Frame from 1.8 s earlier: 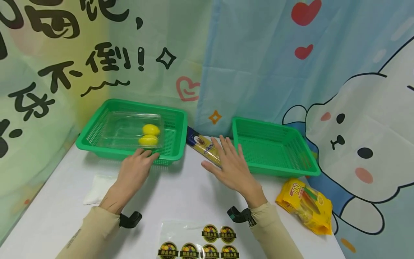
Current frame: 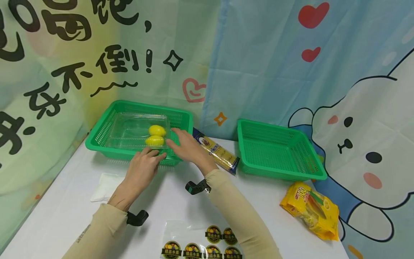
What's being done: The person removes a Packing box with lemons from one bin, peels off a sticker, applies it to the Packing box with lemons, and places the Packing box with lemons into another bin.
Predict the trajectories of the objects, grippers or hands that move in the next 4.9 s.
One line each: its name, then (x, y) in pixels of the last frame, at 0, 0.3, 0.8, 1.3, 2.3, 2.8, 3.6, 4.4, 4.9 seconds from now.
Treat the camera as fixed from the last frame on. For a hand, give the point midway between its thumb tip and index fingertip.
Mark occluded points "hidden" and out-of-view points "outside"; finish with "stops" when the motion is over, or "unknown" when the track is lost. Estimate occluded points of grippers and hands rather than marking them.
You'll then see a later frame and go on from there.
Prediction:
clear plastic box with lemons: (140, 132) (140, 132) (140, 132) (140, 132) (140, 132) (139, 132) (140, 132) (144, 125) (153, 122)
right hand: (175, 134) (173, 132) (170, 131) (170, 128) (170, 129) (172, 129) (176, 129) (181, 124) (192, 121)

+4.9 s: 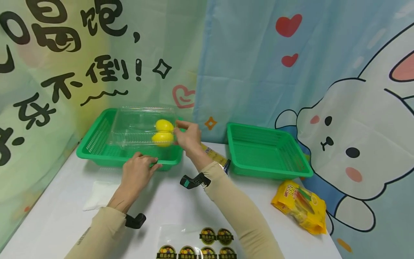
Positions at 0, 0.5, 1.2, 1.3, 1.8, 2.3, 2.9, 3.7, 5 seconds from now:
clear plastic box with lemons: (144, 127) (158, 127) (177, 134) (180, 135) (191, 140) (198, 150) (204, 159) (208, 169) (207, 186)
right hand: (182, 125) (196, 127) (217, 134) (219, 136) (230, 142) (238, 153) (244, 162) (249, 174) (246, 191)

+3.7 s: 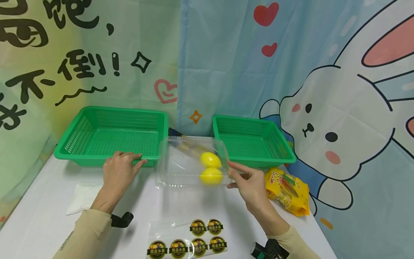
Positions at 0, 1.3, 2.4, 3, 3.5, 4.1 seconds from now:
clear plastic box with lemons: (193, 163) (193, 179) (192, 181) stops
left hand: (151, 158) (150, 157) (151, 158) (151, 163) (182, 214) (194, 218)
right hand: (233, 165) (232, 182) (228, 183) (227, 184) (226, 185) (230, 189)

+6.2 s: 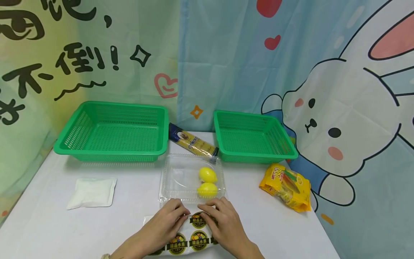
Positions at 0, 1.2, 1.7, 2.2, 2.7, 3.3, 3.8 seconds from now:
round black and gold sticker: (198, 220) (198, 221) (198, 218) (200, 214) (198, 204) (196, 188) (193, 177)
left hand: (195, 215) (194, 214) (195, 217) (199, 213) (198, 205) (196, 188) (195, 176)
right hand: (204, 209) (207, 213) (209, 213) (209, 209) (207, 200) (208, 187) (206, 175)

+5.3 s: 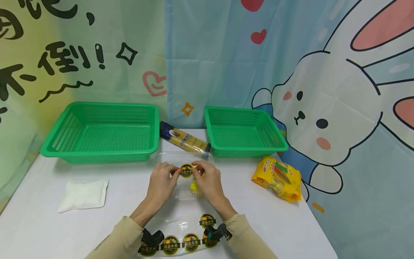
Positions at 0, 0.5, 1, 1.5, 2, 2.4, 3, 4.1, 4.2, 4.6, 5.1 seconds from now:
left hand: (186, 170) (185, 170) (185, 168) (176, 165) (173, 170) (173, 174) (171, 173) (168, 172) (168, 172) (168, 171) (170, 169)
right hand: (197, 166) (197, 166) (198, 166) (209, 162) (231, 157) (244, 149) (253, 148) (253, 148) unknown

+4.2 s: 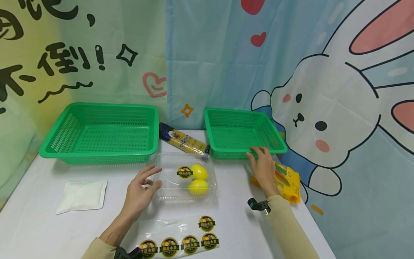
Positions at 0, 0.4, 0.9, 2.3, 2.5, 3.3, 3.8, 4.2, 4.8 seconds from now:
clear plastic box with lemons: (185, 176) (186, 175) (188, 172) (195, 152) (197, 150) (202, 143) (208, 139) (215, 137) (221, 134)
round black and gold sticker: (184, 172) (185, 170) (187, 168) (195, 147) (196, 144) (202, 138) (208, 134) (215, 131) (221, 128)
left hand: (168, 174) (168, 173) (169, 170) (175, 150) (177, 147) (183, 140) (189, 136) (196, 132) (203, 129)

